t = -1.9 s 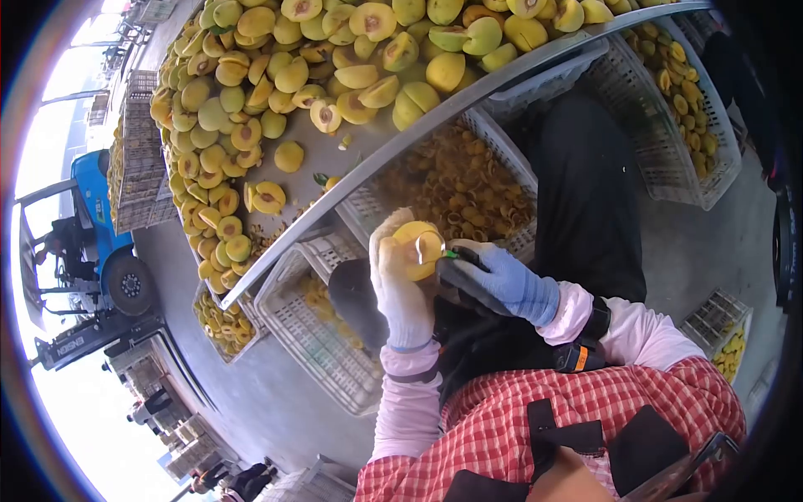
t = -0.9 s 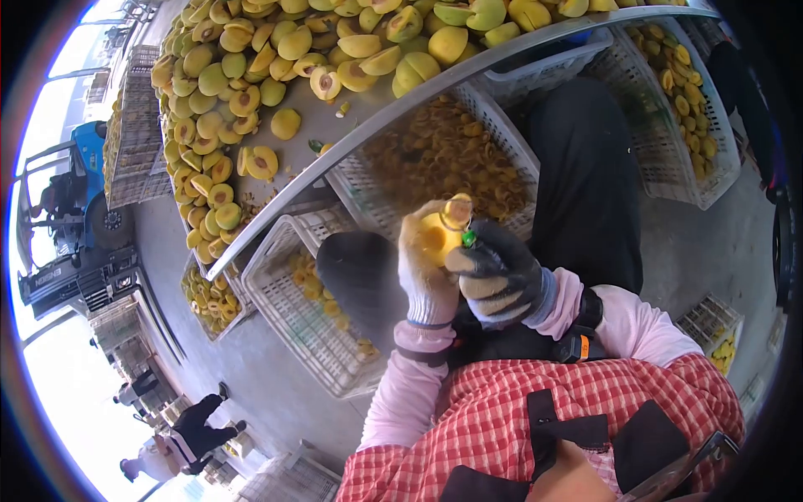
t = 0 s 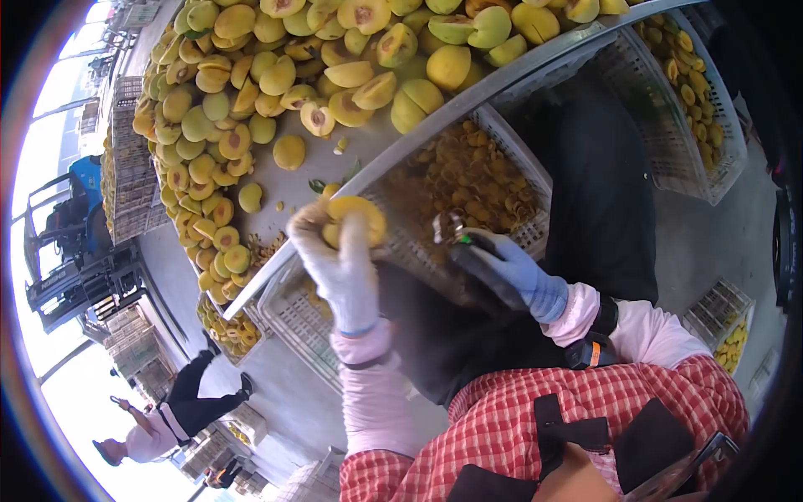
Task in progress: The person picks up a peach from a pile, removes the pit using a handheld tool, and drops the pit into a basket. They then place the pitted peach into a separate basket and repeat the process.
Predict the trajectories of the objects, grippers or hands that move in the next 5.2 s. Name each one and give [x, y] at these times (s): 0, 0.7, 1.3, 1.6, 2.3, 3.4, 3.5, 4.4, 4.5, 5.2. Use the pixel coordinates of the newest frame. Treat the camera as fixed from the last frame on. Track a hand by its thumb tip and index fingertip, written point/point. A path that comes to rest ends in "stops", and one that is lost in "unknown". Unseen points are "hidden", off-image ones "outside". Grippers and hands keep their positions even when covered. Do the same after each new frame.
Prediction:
green-handled pitting tool: [462, 238] [453, 292] [481, 303] [489, 325] [499, 244] [493, 110] [504, 121] [516, 288] [511, 294] [482, 322]
yellow peach half: [355, 222] [429, 278] [464, 286] [477, 293] hidden hidden hidden hidden hidden hidden
yellow peach half: hidden hidden hidden hidden hidden hidden hidden [477, 348] [469, 342] [454, 295]
left hand: [346, 209]/[327, 205] [404, 278]/[400, 250] [431, 278]/[453, 256] [457, 282]/[477, 262] [319, 339]/[304, 336] outside [313, 11]/outside [501, 361]/[520, 344] [494, 372]/[507, 340] [422, 305]/[434, 271]
right hand: [460, 247]/[446, 260] [450, 312]/[446, 293] [476, 307]/[477, 336] [491, 303]/[509, 348] [510, 226]/[506, 284] [492, 115]/[486, 154] [491, 132]/[484, 162] [509, 313]/[484, 299] [509, 320]/[490, 303] [481, 341]/[483, 320]

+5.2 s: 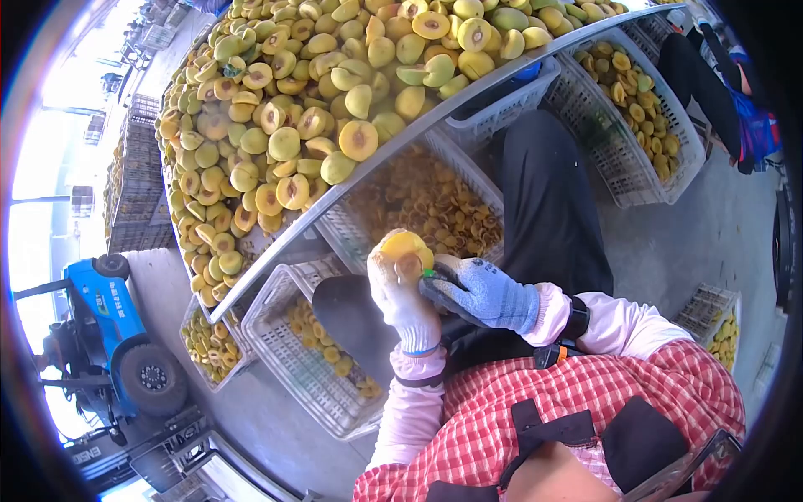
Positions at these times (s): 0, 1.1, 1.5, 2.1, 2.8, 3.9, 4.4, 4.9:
green-handled pitting tool: [428, 274] [435, 259] [421, 247] [424, 231] [425, 261] [428, 247] [416, 250] [422, 270]
yellow peach half: [405, 256] [300, 317] hidden hidden hidden hidden hidden hidden
yellow peach half: [338, 167] [338, 167] [334, 159] [387, 243] [409, 248] hidden hidden hidden
yellow peach half: hidden hidden hidden hidden hidden [296, 177] [394, 249] [404, 257]
left hand: [377, 259]/[390, 240] [287, 321]/[295, 305] [356, 166]/[320, 144] [358, 222]/[386, 223] [377, 234]/[406, 229] [305, 170]/[290, 184] [383, 234]/[394, 228] [375, 250]/[396, 238]
right hand: [428, 288]/[430, 277] [447, 251]/[445, 276] [435, 242]/[426, 275] [424, 241]/[420, 250] [424, 270]/[421, 274] [438, 241]/[434, 269] [414, 259]/[409, 263] [418, 289]/[417, 279]

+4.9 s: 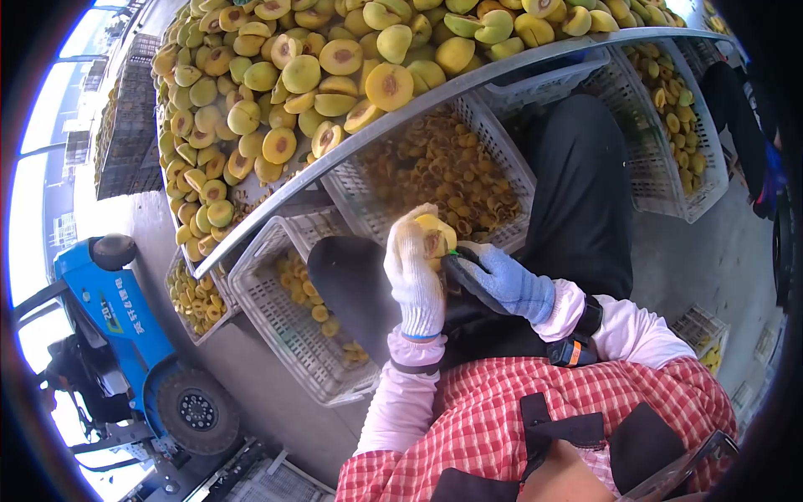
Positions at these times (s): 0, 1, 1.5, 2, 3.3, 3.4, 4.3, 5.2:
green-handled pitting tool: [452, 254] [465, 249] [458, 216] [472, 188] [480, 253] [490, 240] [463, 190] [464, 230]
yellow peach half: [434, 237] [300, 288] hidden hidden hidden hidden hidden hidden
yellow peach half: hidden hidden [332, 88] [365, 140] [472, 225] [455, 231] hidden hidden
yellow peach half: hidden hidden hidden hidden [344, 134] [344, 134] [338, 109] [455, 204]
left hand: [401, 226]/[425, 211] [278, 290]/[295, 273] [351, 79]/[316, 101] [352, 139]/[329, 119] [449, 205]/[469, 202] [424, 209]/[457, 200] [337, 113]/[322, 121] [412, 203]/[432, 189]
right hand: [446, 276]/[443, 262] [475, 237]/[478, 273] [471, 211]/[461, 255] [470, 197]/[457, 222] [483, 238]/[502, 279] [492, 227]/[507, 268] [469, 190]/[459, 222] [464, 247]/[456, 227]

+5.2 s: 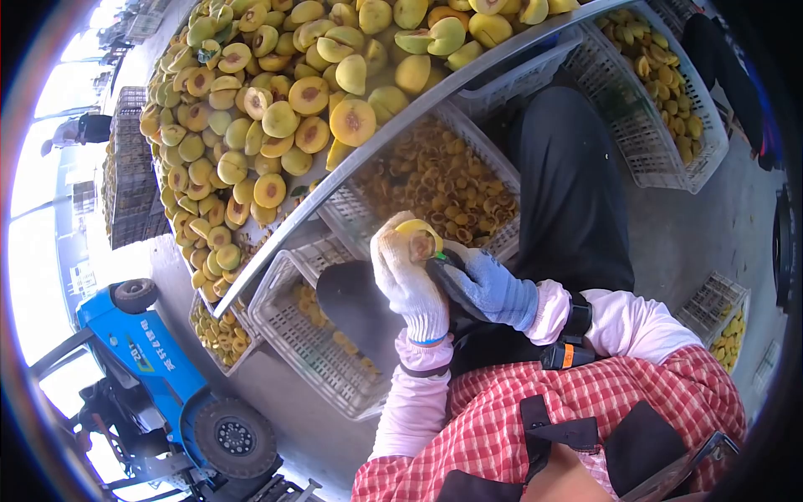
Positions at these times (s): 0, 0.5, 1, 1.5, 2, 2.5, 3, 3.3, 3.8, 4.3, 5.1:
green-handled pitting tool: [439, 256] [453, 282] [456, 245] [455, 200] [439, 215] [442, 272] [469, 246] [444, 250] [461, 232] [479, 212] [487, 224]
yellow peach half: [418, 240] [444, 252] [289, 303] hidden hidden hidden hidden hidden hidden hidden hidden
yellow peach half: [353, 122] [353, 122] [353, 122] [354, 120] [408, 229] [422, 255] [400, 253] hidden hidden hidden hidden
yellow peach half: hidden hidden hidden hidden hidden hidden hidden hidden [340, 125] [462, 256] hidden
left hand: [385, 239]/[404, 220] [415, 228]/[445, 224] [286, 299]/[277, 297] [367, 124]/[339, 106] [383, 225]/[401, 202] [383, 247]/[417, 229] [366, 252]/[393, 238] [294, 258]/[263, 260] [364, 141]/[330, 128] [463, 266]/[455, 232] [415, 263]/[412, 231]
right hand: [440, 273]/[433, 253] [461, 267]/[462, 309] [462, 237]/[468, 273] [462, 203]/[452, 225] [434, 235]/[434, 231] [439, 284]/[435, 281] [474, 236]/[487, 275] [453, 245]/[455, 276] [451, 245]/[438, 261] [477, 225]/[457, 243] [471, 232]/[458, 235]

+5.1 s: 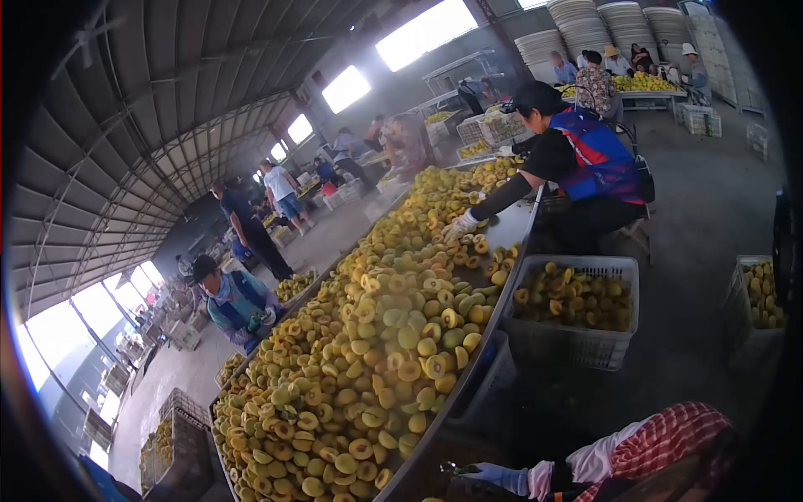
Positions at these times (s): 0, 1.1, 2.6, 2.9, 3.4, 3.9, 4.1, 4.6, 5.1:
green-handled pitting tool: [464, 471] outside [444, 484] [438, 476] outside outside [457, 492] [449, 491] [440, 477]
yellow peach half: [340, 496] [340, 496] [344, 500] [438, 495] outside [452, 500] outside hidden hidden
yellow peach half: [380, 474] [380, 474] [380, 474] [380, 474] [380, 474] [380, 474] [380, 474] [380, 475] [428, 487]
left hand: [430, 494]/[429, 488] outside/[432, 501] [356, 492]/[332, 487] [439, 498]/[416, 476] outside/[427, 499] [426, 497]/[445, 490] outside [382, 469]/[366, 477] [417, 474]/[414, 472]
right hand: [455, 476]/[453, 482] outside [446, 483]/[455, 499] [435, 482]/[434, 485] outside [456, 501]/outside [461, 487]/[463, 497] [451, 487]/outside [442, 481]/[438, 477]

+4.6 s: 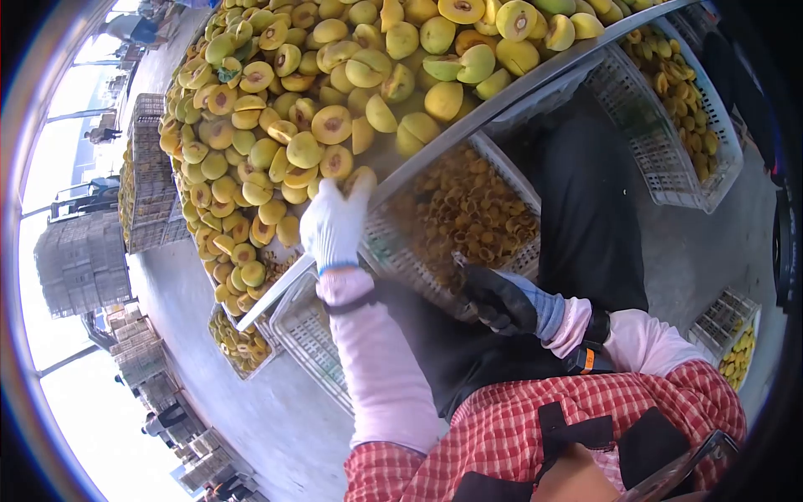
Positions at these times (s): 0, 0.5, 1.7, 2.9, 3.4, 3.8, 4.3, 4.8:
green-handled pitting tool: [465, 270] [470, 256] [480, 306] [473, 310] [473, 305] [470, 272] [450, 287] [465, 301]
yellow peach half: [359, 182] [435, 241] [460, 286] [463, 283] [317, 341] hidden hidden hidden
yellow peach half: [323, 190] [323, 190] [323, 190] [323, 190] [323, 190] [321, 186] [426, 272] [444, 286]
left hand: [365, 183]/[336, 190] [430, 229]/[423, 214] [436, 289]/[444, 264] [433, 272]/[465, 267] [317, 335]/[308, 332] [338, 179]/[305, 196] [425, 280]/[413, 242] [416, 284]/[433, 262]
right hand: [473, 265]/[473, 302] [472, 271]/[464, 251] [480, 324]/[468, 315] [479, 296]/[494, 325] [479, 291]/[484, 328] [474, 268]/[477, 308] [442, 297]/[439, 292] [461, 314]/[456, 304]

